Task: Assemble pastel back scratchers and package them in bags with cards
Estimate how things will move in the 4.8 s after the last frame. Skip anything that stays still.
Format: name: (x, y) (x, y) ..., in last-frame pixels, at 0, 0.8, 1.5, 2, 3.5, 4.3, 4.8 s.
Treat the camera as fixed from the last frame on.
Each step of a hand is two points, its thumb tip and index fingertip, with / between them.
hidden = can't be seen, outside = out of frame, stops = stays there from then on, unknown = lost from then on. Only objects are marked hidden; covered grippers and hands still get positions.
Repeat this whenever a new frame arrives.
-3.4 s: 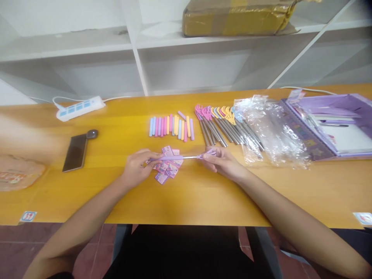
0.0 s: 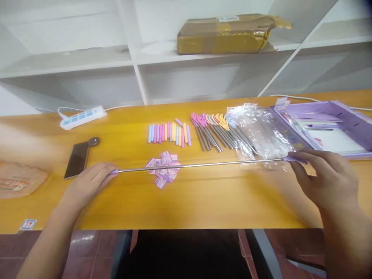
purple telescopic back scratcher: (198, 165) (170, 155) (167, 165) (167, 165) (172, 164) (197, 154) (204, 152)
left hand: (115, 175)/(118, 171) (160, 157)/(162, 158) (160, 168)/(166, 165) (160, 168)/(165, 166) (155, 166)/(157, 164) (119, 161)/(119, 159) (122, 160)/(122, 157)
right hand: (285, 160)/(288, 156) (204, 150)/(201, 153) (184, 166)/(185, 166) (183, 165)/(184, 165) (203, 160)/(202, 163) (274, 149)/(281, 150) (291, 147)/(291, 144)

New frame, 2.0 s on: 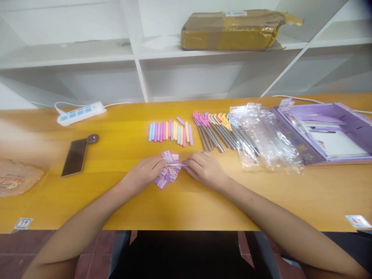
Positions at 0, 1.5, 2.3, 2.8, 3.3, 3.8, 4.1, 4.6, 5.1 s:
purple telescopic back scratcher: (168, 164) (174, 163) (199, 153) (207, 151) (206, 149) (191, 150) (179, 159) (172, 167) (175, 168)
left hand: (161, 167)/(166, 165) (157, 165)/(159, 164) (119, 160)/(118, 157) (122, 158)/(122, 155) (125, 158)/(126, 155) (147, 160)/(146, 159) (160, 163)/(160, 163) (168, 168)/(171, 167) (170, 170)/(171, 168)
right hand: (184, 164)/(185, 164) (206, 160)/(205, 163) (277, 151)/(284, 151) (296, 148)/(296, 146) (292, 140)/(292, 139) (252, 139)/(244, 139) (213, 154)/(206, 155) (193, 168)/(192, 170) (191, 167)/(191, 167)

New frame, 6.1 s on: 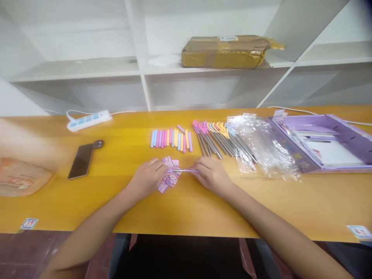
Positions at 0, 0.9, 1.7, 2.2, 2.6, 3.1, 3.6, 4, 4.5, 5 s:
purple telescopic back scratcher: (173, 170) (197, 158) (198, 157) (192, 153) (180, 152) (170, 165) (158, 154) (160, 155) (175, 168) (177, 169)
clear plastic bag: hidden hidden hidden hidden hidden hidden hidden (251, 136) (177, 165) (177, 180)
left hand: (168, 173)/(167, 172) (113, 160)/(115, 157) (123, 160)/(125, 157) (122, 162)/(128, 159) (142, 161)/(150, 160) (163, 167)/(167, 165) (154, 161)/(161, 162) (157, 164)/(163, 163) (182, 196)/(181, 183) (181, 194)/(176, 196)
right hand: (191, 170)/(192, 171) (279, 155)/(279, 157) (273, 156)/(272, 154) (265, 145)/(264, 145) (227, 144)/(221, 145) (185, 164)/(186, 165) (230, 145)/(245, 141) (237, 131)/(238, 130) (179, 173)/(173, 162) (177, 169)/(176, 173)

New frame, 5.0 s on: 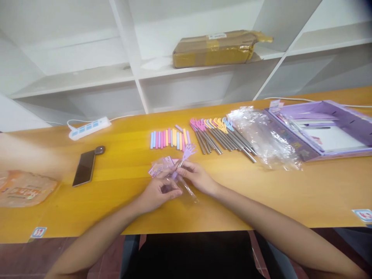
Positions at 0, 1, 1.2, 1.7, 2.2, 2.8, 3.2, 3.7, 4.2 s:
purple telescopic back scratcher: (177, 168) (178, 164) (178, 165) (177, 174) (160, 162) (156, 165) (153, 163) (156, 161) (154, 159)
clear plastic bag: (177, 178) (143, 161) (144, 162) (152, 166) (138, 156) (133, 153) (127, 151) (152, 157) (151, 156)
left hand: (183, 192)/(178, 194) (152, 159)/(153, 161) (159, 163)/(158, 163) (170, 173)/(168, 170) (148, 157)/(151, 160) (163, 166)/(164, 170) (160, 163)/(163, 166) (177, 183)/(176, 188) (171, 174)/(170, 177)
right hand: (176, 168)/(177, 172) (188, 166)/(183, 165) (185, 168)/(180, 167) (177, 178)/(174, 162) (182, 170)/(185, 178) (177, 177)/(176, 178) (179, 177)/(179, 178) (176, 187)/(174, 177) (180, 199)/(175, 170)

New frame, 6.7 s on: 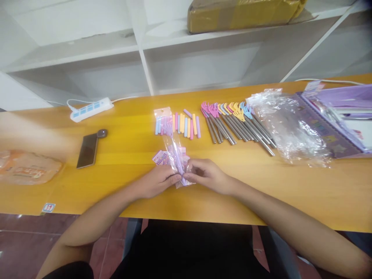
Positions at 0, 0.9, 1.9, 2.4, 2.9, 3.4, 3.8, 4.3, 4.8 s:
purple telescopic back scratcher: (176, 153) (180, 156) (181, 156) (179, 154) (185, 166) (182, 191) (181, 204) stops
clear plastic bag: (173, 149) (177, 145) (178, 143) (176, 146) (183, 157) (181, 191) (181, 199) stops
left hand: (182, 177)/(178, 186) (183, 180)/(172, 179) (181, 176)/(168, 176) (181, 177)/(172, 178) (183, 180)/(177, 180) (168, 156)/(158, 146) (170, 160)/(168, 153) (176, 165)/(173, 159) (168, 154)/(167, 156)
right hand: (183, 177)/(192, 178) (184, 182)/(184, 187) (188, 175)/(193, 184) (186, 173)/(187, 174) (184, 171)/(180, 168) (184, 209)/(188, 200) (186, 166)/(188, 168) (184, 161)/(181, 152) (189, 161)/(187, 154)

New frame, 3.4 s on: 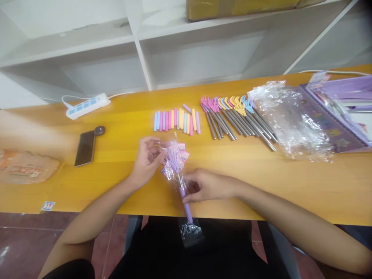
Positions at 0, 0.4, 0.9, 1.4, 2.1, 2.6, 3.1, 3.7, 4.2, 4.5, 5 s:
purple telescopic back scratcher: (181, 188) (180, 201) (182, 202) (180, 202) (180, 203) (183, 204) stops
clear plastic bag: (180, 188) (180, 196) (181, 198) (179, 198) (180, 200) (182, 200) stops
small pink card: hidden hidden hidden (185, 151) (193, 140) (186, 149) (186, 151) (181, 157) (180, 159) stops
left hand: (166, 153)/(157, 142) (169, 157)/(167, 150) (175, 162)/(172, 156) (166, 151)/(166, 152) (167, 153)/(171, 151) (164, 156)/(178, 150) (163, 155)/(178, 148) (163, 156)/(182, 151) (164, 158)/(181, 152) stops
right hand: (183, 205)/(187, 196) (185, 162)/(188, 164) (183, 158)/(180, 148) (189, 158)/(187, 150) (196, 144)/(198, 140) (193, 150)/(197, 150) (192, 152)/(196, 152) (191, 156)/(183, 153) (191, 159)/(181, 157) (190, 163)/(181, 161) (190, 164)/(179, 156)

